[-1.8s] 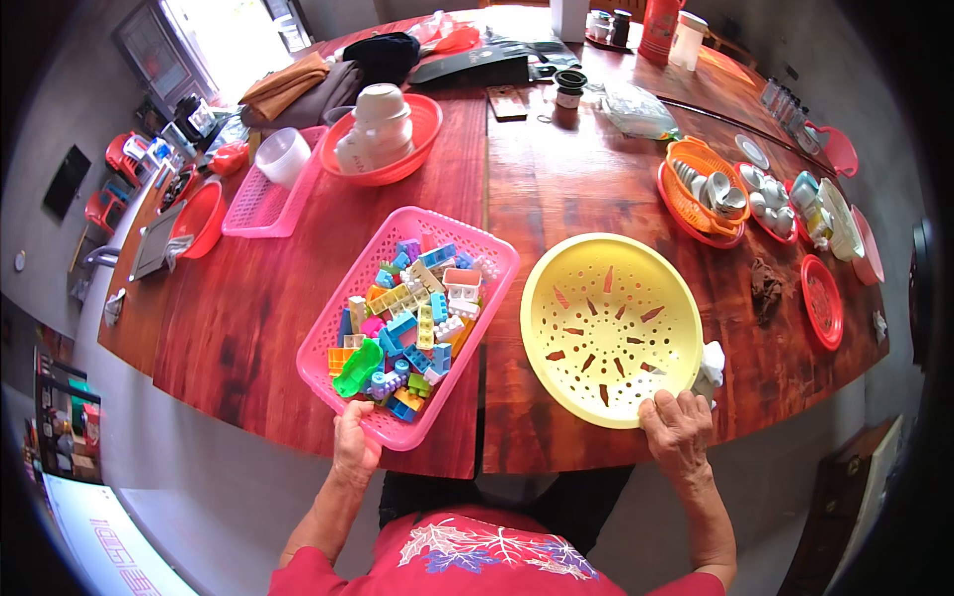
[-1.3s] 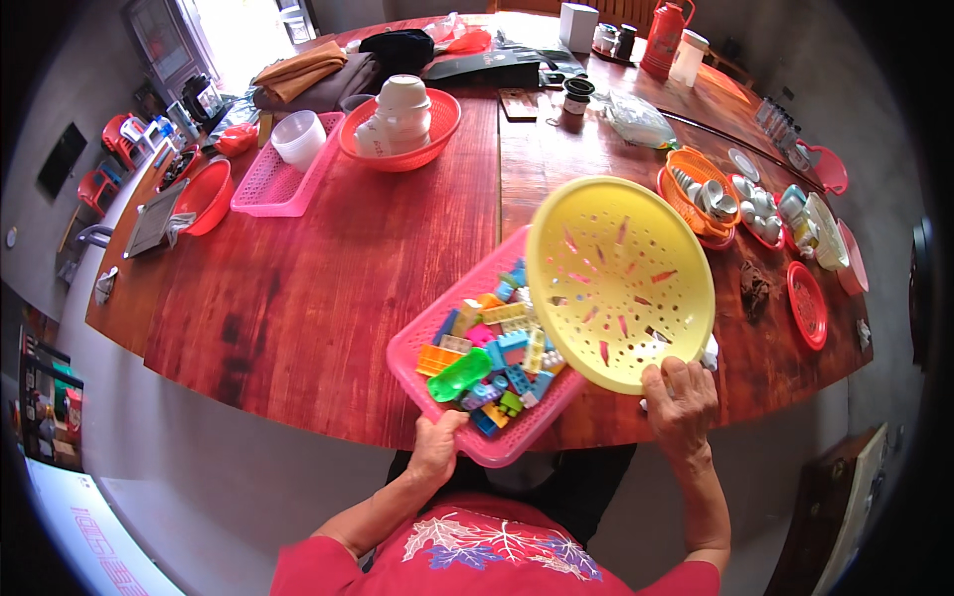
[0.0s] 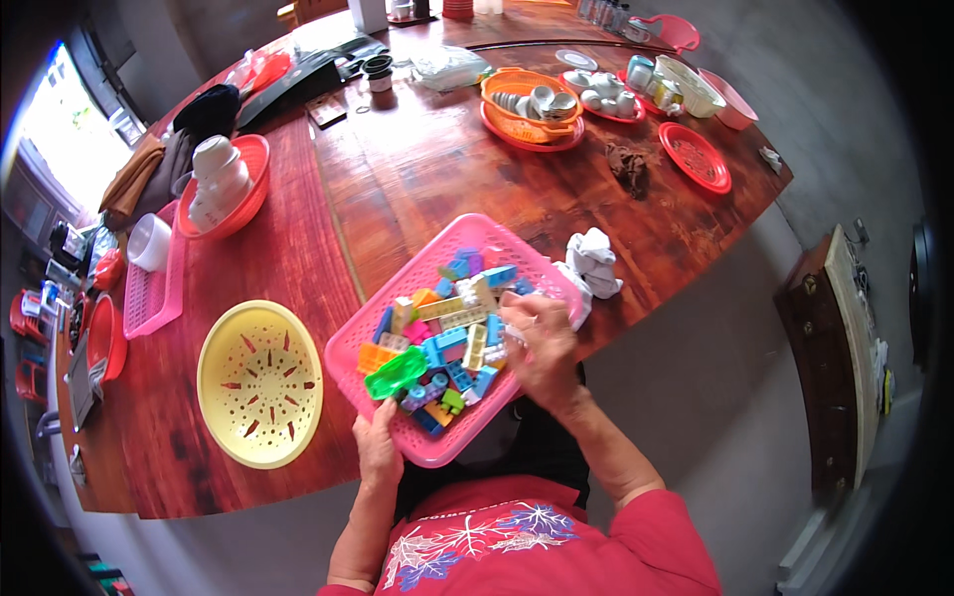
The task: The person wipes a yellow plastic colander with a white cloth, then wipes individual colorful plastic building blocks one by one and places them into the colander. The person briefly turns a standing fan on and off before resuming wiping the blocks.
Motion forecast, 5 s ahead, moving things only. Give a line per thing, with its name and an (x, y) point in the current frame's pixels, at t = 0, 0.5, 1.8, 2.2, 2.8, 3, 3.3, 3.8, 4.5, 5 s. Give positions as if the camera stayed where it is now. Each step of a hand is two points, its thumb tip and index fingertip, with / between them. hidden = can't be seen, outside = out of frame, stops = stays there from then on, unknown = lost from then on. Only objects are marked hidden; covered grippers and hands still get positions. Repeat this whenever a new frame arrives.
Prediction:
pink basket of building blocks: (452, 337) (443, 324) stops
white cloth: (572, 294) (560, 286) (478, 326) (414, 391) (412, 359) (413, 398) (414, 361) (412, 351) (437, 397) (413, 386)
green car-shaped block: (396, 372) (396, 372) (411, 348) (424, 348) (423, 392) (427, 357) (433, 383) (420, 377) (423, 376) (436, 395)
left hand: (390, 400)/(386, 381) (382, 395)/(382, 381) (403, 343)/(413, 339) (409, 368)/(439, 351) (412, 373)/(442, 353) (412, 379)/(444, 359) (419, 369)/(421, 356) (407, 385)/(405, 354) (396, 379)/(408, 350) (404, 383)/(410, 352)
right hand: (505, 337)/(506, 314) (551, 305)/(555, 287) (482, 331)/(484, 309) (430, 405)/(418, 385) (434, 387)/(424, 364) (433, 413)/(417, 396) (435, 375)/(422, 355) (428, 388)/(417, 366) (459, 400)/(445, 382) (443, 404)/(425, 386)

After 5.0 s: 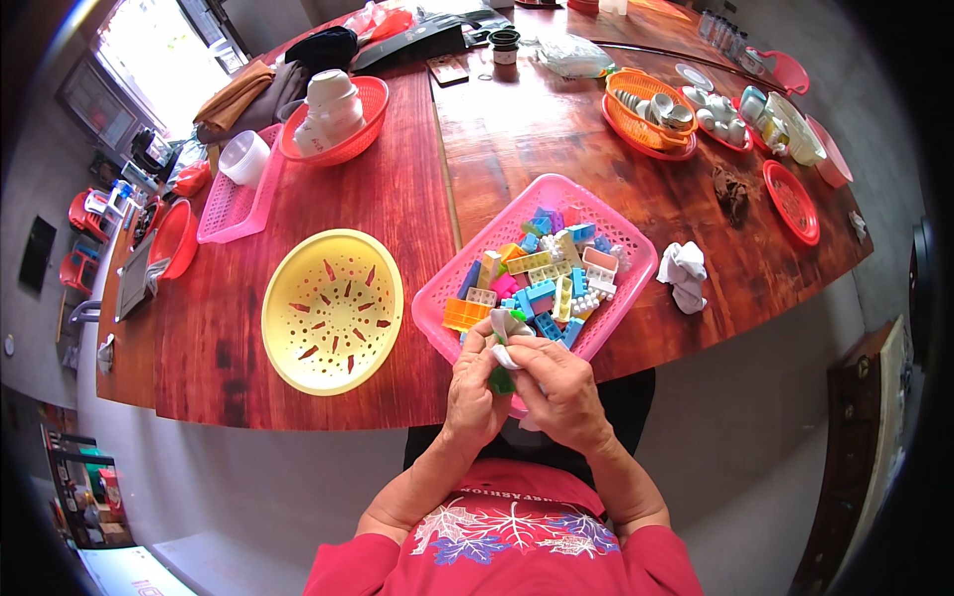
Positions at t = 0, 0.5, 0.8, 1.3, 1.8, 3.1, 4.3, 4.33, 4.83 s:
white cloth: (504, 341) (509, 346) (546, 387) (539, 323) (541, 313) (533, 395) (499, 367) (499, 367) (494, 355)
green car-shaped block: (502, 367) (507, 320) (492, 332) (526, 359) (524, 349) (479, 336) (502, 351) (504, 348) (497, 368)
left hand: (488, 341)/(501, 312) (486, 335)/(502, 306) (487, 329)/(489, 298) (545, 372)/(518, 324) (548, 367)/(536, 330) (451, 316)/(476, 300) (470, 324)/(515, 315) (471, 323)/(514, 314) (471, 336)/(506, 325)
right hand: (521, 370)/(511, 347) (513, 369)/(510, 334) (550, 382)/(544, 355) (554, 337)/(548, 317) (562, 329)/(566, 312) (545, 392)/(534, 368) (508, 392)/(499, 365) (509, 396)/(499, 369) (508, 383)/(502, 354)

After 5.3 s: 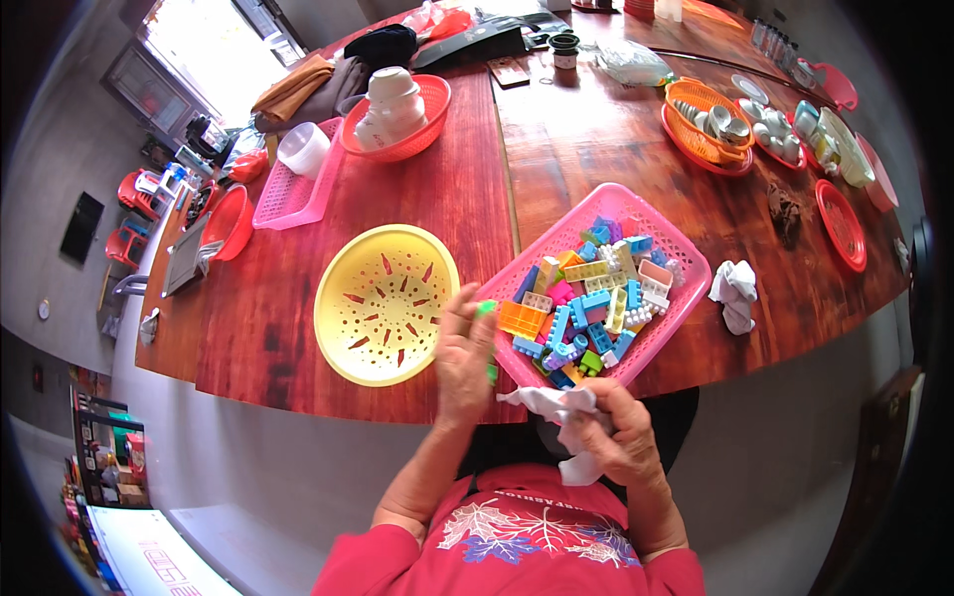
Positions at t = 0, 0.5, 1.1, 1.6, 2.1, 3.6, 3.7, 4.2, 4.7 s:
white cloth: (568, 420) (637, 406) (647, 413) (592, 369) (573, 361) (568, 387) (574, 400) (552, 387) (536, 377)
green car-shaped block: (487, 340) (405, 318) (392, 322) stops
yellow-orange ridged block: (520, 319) (520, 319) (526, 318) (551, 337) (554, 365) (559, 364) (564, 370) (554, 350) (532, 345)
left hand: (489, 312)/(479, 287) (418, 316)/(406, 294) (512, 304)/(515, 300) (543, 325)/(550, 306) (561, 352)/(570, 332) (561, 354)/(571, 341) (564, 358)/(571, 346) (558, 350)/(563, 333) (532, 343)/(541, 329)
right hand: (569, 423)/(573, 398) (648, 397)/(652, 380) (647, 401)/(652, 388) (587, 378)/(598, 352) (567, 352)/(572, 334) (569, 412)/(575, 371) (571, 420)/(575, 383) (554, 401)/(558, 370) (535, 390)/(538, 357)

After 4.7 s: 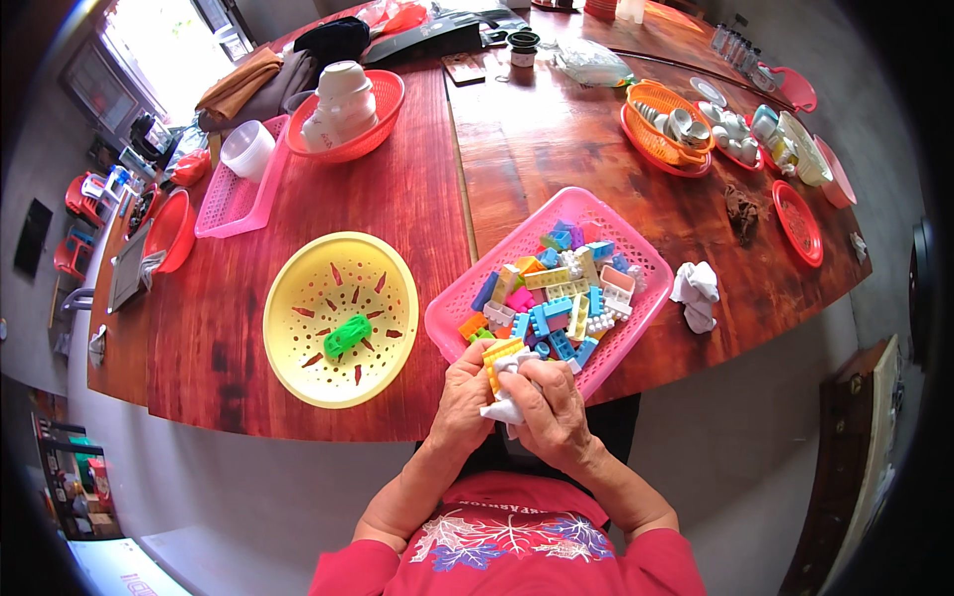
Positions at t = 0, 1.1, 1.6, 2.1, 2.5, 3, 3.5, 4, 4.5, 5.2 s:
pink basket of building blocks: (550, 301) (521, 337) (516, 345) stops
white cloth: (508, 393) (514, 469) (511, 380) (534, 380) (540, 361) (502, 417) (487, 416) (484, 409) (475, 416) (477, 417)
yellow-orange ridged block: (502, 361) (470, 357) (504, 405) (478, 379) (496, 383) (470, 370) (466, 366) (471, 362) (462, 389) (461, 401)
left hand: (501, 357)/(508, 342) (453, 340)/(470, 325) (499, 376)/(504, 349) (490, 393)/(475, 346) (518, 389)/(486, 348) (440, 350)/(475, 343) (442, 359)/(461, 349) (458, 359)/(464, 348) (441, 365)/(474, 352) (432, 364)/(476, 343)
right hand: (507, 405)/(511, 374) (514, 480)/(516, 461) (512, 374)/(513, 348) (524, 376)/(521, 350) (524, 359)/(526, 330) (510, 426)/(496, 395) (501, 435)/(478, 394) (503, 414)/(490, 376) (488, 423)/(473, 385) (490, 429)/(480, 398)

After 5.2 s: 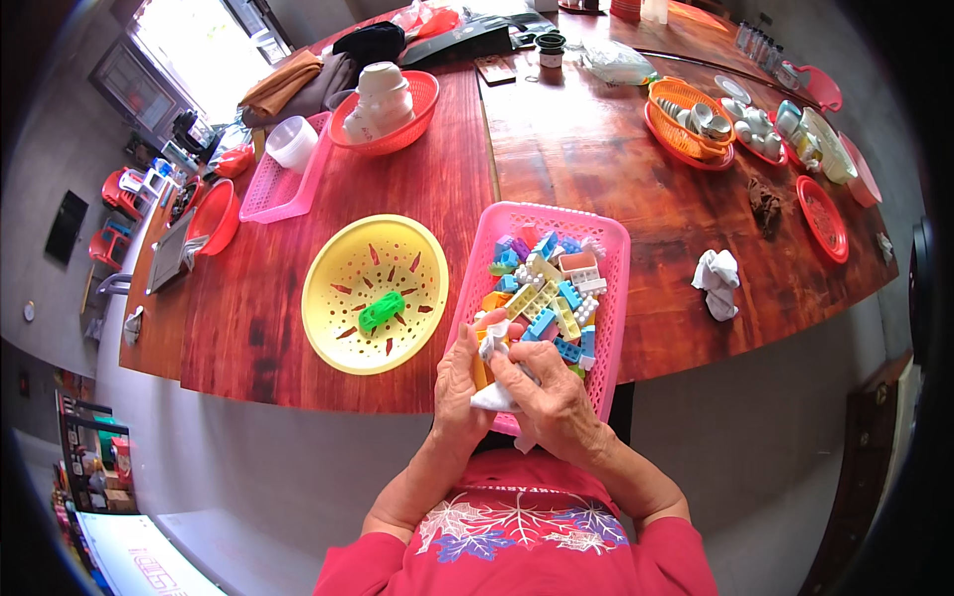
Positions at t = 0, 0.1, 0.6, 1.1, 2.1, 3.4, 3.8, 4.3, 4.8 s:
white cloth: (495, 380) (501, 393) (500, 386) (503, 381) (602, 388) (551, 356) (522, 395) (522, 370) (516, 367)
yellow-orange ridged block: (481, 367) (486, 359) (482, 358) (490, 359) (382, 314) stops
long light blue block: hidden hidden hidden hidden (523, 365) (527, 354) (519, 336) (507, 365) (503, 367)
left hand: (456, 328)/(499, 313) (452, 329)/(495, 315) (447, 331)/(488, 315) (469, 333)/(508, 319) (461, 339)/(462, 322) (514, 352)/(527, 331) (506, 343)/(515, 331) (483, 335)/(502, 334) (469, 349)/(507, 348)
right hand: (508, 394)/(498, 359) (511, 417)/(495, 384) (508, 402)/(499, 359) (507, 396)/(495, 361) (594, 388)/(596, 358) (542, 346)/(546, 319) (520, 406)/(518, 374) (516, 385)/(516, 346) (519, 390)/(512, 341)

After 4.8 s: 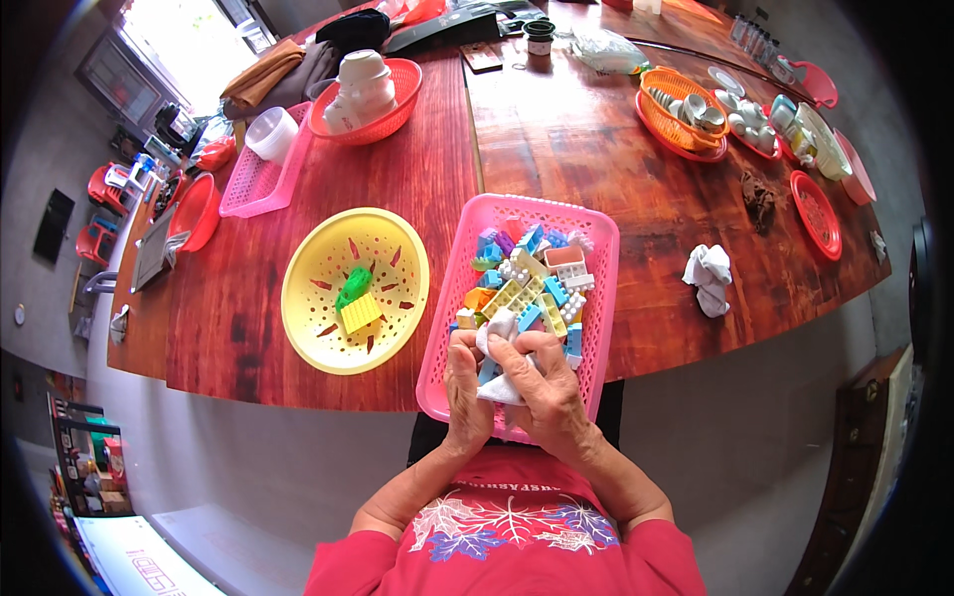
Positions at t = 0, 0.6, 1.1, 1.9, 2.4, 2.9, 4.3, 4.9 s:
white cloth: (501, 368) (555, 386) (549, 380) (503, 369) (548, 383) (502, 383) (519, 405) (528, 408)
long light blue block: (487, 368) (508, 364) (500, 358) (490, 365) (481, 352) (487, 366) (481, 343) (480, 352)
left hand: (451, 350)/(492, 347) (516, 378)/(507, 354) (493, 358)/(490, 345) (474, 335)/(491, 320) (462, 327)/(493, 323) (474, 341)/(493, 335) (452, 329)/(481, 315) (453, 331)/(478, 315)
right hand: (505, 390)/(496, 342) (541, 391)/(539, 347) (544, 374)/(542, 336) (501, 385)/(497, 338) (533, 385)/(540, 341) (494, 385)/(497, 350) (500, 406)/(494, 374) (503, 390)/(509, 378)

